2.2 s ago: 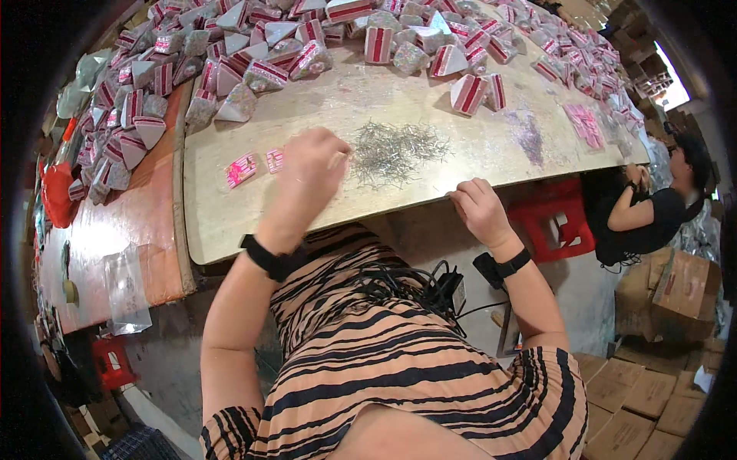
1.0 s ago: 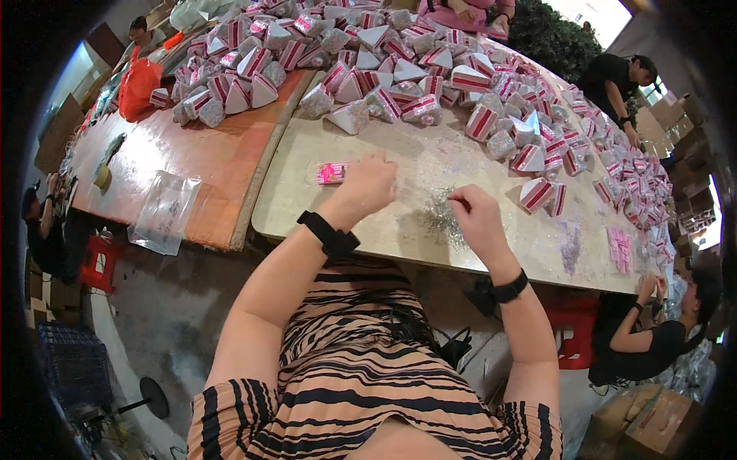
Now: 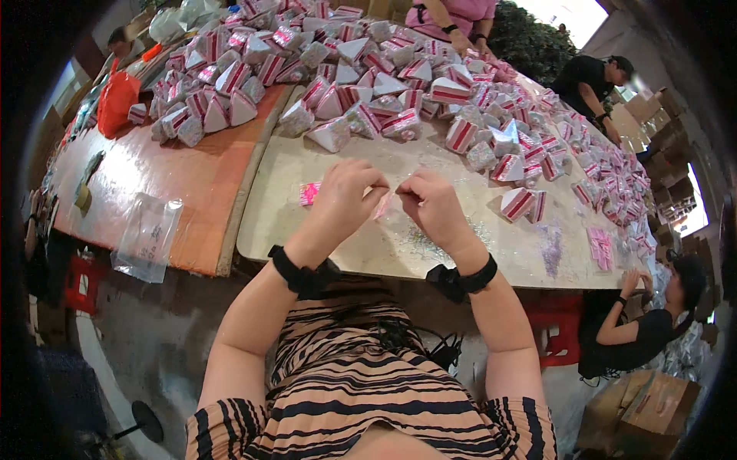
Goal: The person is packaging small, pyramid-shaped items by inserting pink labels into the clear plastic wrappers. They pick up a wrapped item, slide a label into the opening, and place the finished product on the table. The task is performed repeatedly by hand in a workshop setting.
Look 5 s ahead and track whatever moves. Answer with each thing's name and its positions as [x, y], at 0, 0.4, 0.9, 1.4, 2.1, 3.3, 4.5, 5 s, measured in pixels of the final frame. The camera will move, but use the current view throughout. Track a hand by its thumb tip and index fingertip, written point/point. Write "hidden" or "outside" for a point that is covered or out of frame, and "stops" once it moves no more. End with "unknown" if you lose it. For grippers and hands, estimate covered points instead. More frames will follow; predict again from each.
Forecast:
pink label card: [381, 207] [402, 260] [395, 383] [380, 383] [388, 225] hidden hidden hidden
wrapped pyramid-shaped cake slice: [330, 135] [330, 135] [330, 135] [330, 135] [330, 135] [352, 111] [334, 54] [368, 80]
small metal pin: [395, 192] [397, 221] [379, 325] [383, 318] [382, 242] hidden hidden hidden
left hand: [384, 192]/[380, 183] [381, 228]/[378, 225] [365, 339]/[385, 327] [357, 338]/[361, 328] [373, 246]/[375, 251] [351, 131]/[345, 112] [329, 105]/[338, 70] [358, 117]/[364, 98]
right hand: [406, 196]/[404, 190] [404, 213]/[398, 215] [386, 323]/[387, 321] [388, 317]/[389, 314] [391, 250]/[390, 246] [480, 127]/[484, 119] [382, 94]/[383, 85] [406, 110]/[410, 107]

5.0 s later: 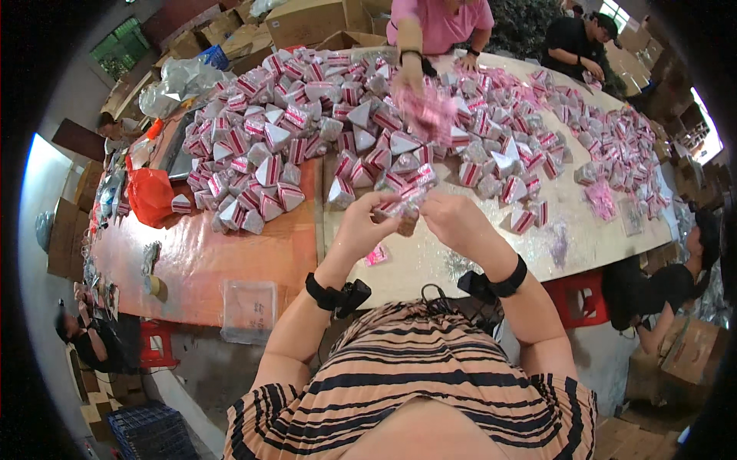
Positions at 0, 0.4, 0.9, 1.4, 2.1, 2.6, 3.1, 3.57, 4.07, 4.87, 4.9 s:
wrapped pyramid-shaped cake slice: [400, 212] [407, 207] [438, 203] [437, 186] [430, 197] [434, 185] [442, 222] hidden hidden hidden hidden
bunch of pink labels: [426, 112] [426, 112] [426, 112] [426, 112] [426, 112] [426, 112] [426, 112] [426, 112] [428, 221] [412, 237] [411, 236]
left hand: [396, 222]/[394, 198] [406, 217]/[402, 198] [436, 211]/[431, 196] [437, 203]/[432, 185] [427, 200]/[424, 186] [430, 199]/[427, 181] [437, 218]/[434, 207] [417, 198]/[412, 165] [413, 204]/[418, 174] [391, 219]/[392, 213] [386, 211]/[386, 205]
right hand: [428, 218]/[429, 215] [430, 211]/[432, 209] [460, 213]/[460, 215] [458, 200]/[457, 203] [457, 206]/[455, 203] [457, 199]/[456, 200] [450, 218]/[453, 213] [614, 162]/[620, 156] [452, 208]/[446, 192] [418, 216]/[404, 194] [416, 217]/[403, 195]

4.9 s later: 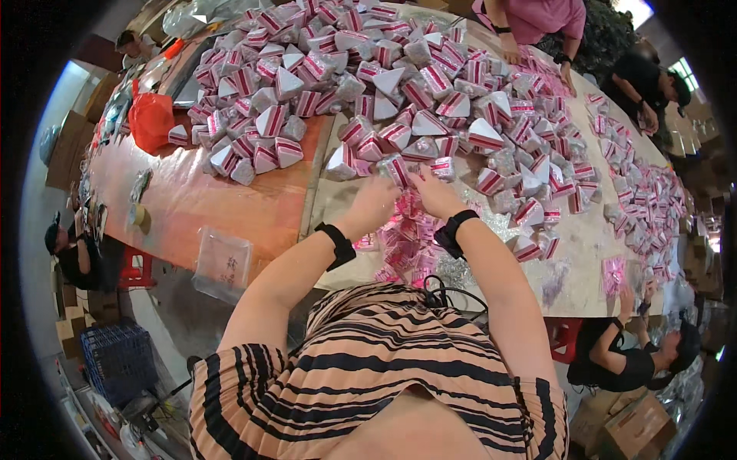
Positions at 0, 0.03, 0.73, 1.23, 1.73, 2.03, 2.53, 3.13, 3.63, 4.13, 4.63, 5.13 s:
pink label card: [365, 242] [365, 242] [365, 242] [365, 242] [365, 242] [359, 224] [381, 236] [388, 238] [394, 235] [394, 237] [401, 236] [406, 233]
bunch of pink labels: [407, 233] [405, 231] [414, 247] stops
pale pink label card: [486, 239] [486, 239] [486, 239] [485, 238] [470, 241] stops
left hand: [391, 204]/[394, 198] [388, 194]/[390, 188] [371, 177]/[379, 167] [349, 228]/[352, 205] [341, 233]/[334, 231] [351, 223]/[344, 222] [382, 224]/[376, 224] [392, 228]/[386, 229] [393, 231]/[387, 231] [393, 234]/[389, 233] [398, 234]/[394, 236] [401, 235]/[396, 236]
right hand: [421, 206]/[413, 179] [419, 207]/[411, 179] [485, 232]/[487, 218] [485, 247]/[491, 228] [493, 266]/[494, 263] [488, 268]/[493, 264] [489, 260]/[490, 259] [488, 301]/[488, 283] [495, 304]/[497, 287] [501, 301]/[506, 290] [496, 309]/[503, 297] [494, 309]/[496, 303]

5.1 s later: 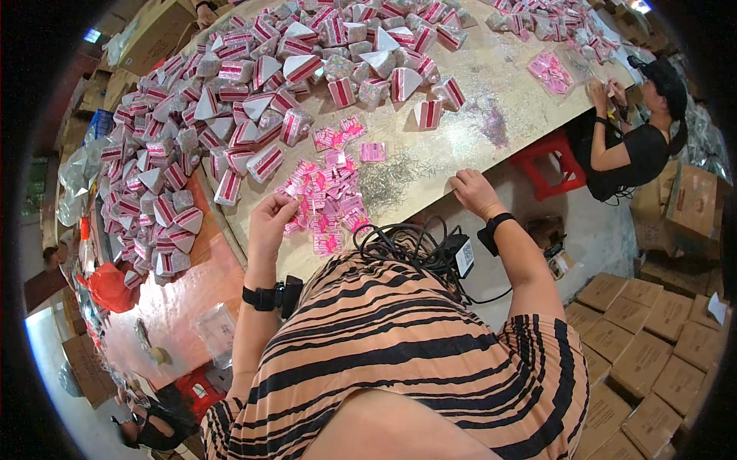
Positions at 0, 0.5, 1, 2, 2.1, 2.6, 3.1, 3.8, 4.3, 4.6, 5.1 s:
pink label card: [293, 198] [293, 197] [293, 194] [299, 164] [304, 165] [300, 178] [299, 178] [298, 172] [326, 163] [340, 158] [348, 160]
small metal pin: hidden hidden [451, 190] [320, 163] [317, 165] [311, 180] [301, 170] [298, 170] [329, 158] [341, 157] [345, 160]
left hand: [295, 202]/[293, 206] [296, 202]/[294, 205] [295, 199]/[296, 201] [304, 185]/[303, 184] [300, 183]/[298, 180] [300, 183]/[303, 187] [293, 178]/[299, 183] [295, 177]/[297, 178] [319, 179]/[328, 154] [339, 168]/[336, 144] [344, 170]/[340, 165]
right hand: [457, 189]/[454, 182] [455, 180]/[464, 199] [454, 185]/[456, 192] [326, 172]/[333, 170] [323, 174]/[330, 173] [315, 181]/[323, 183] [309, 168]/[309, 169] [302, 167]/[302, 170] [330, 173]/[330, 176] [349, 159]/[348, 162] [350, 155]/[344, 159]

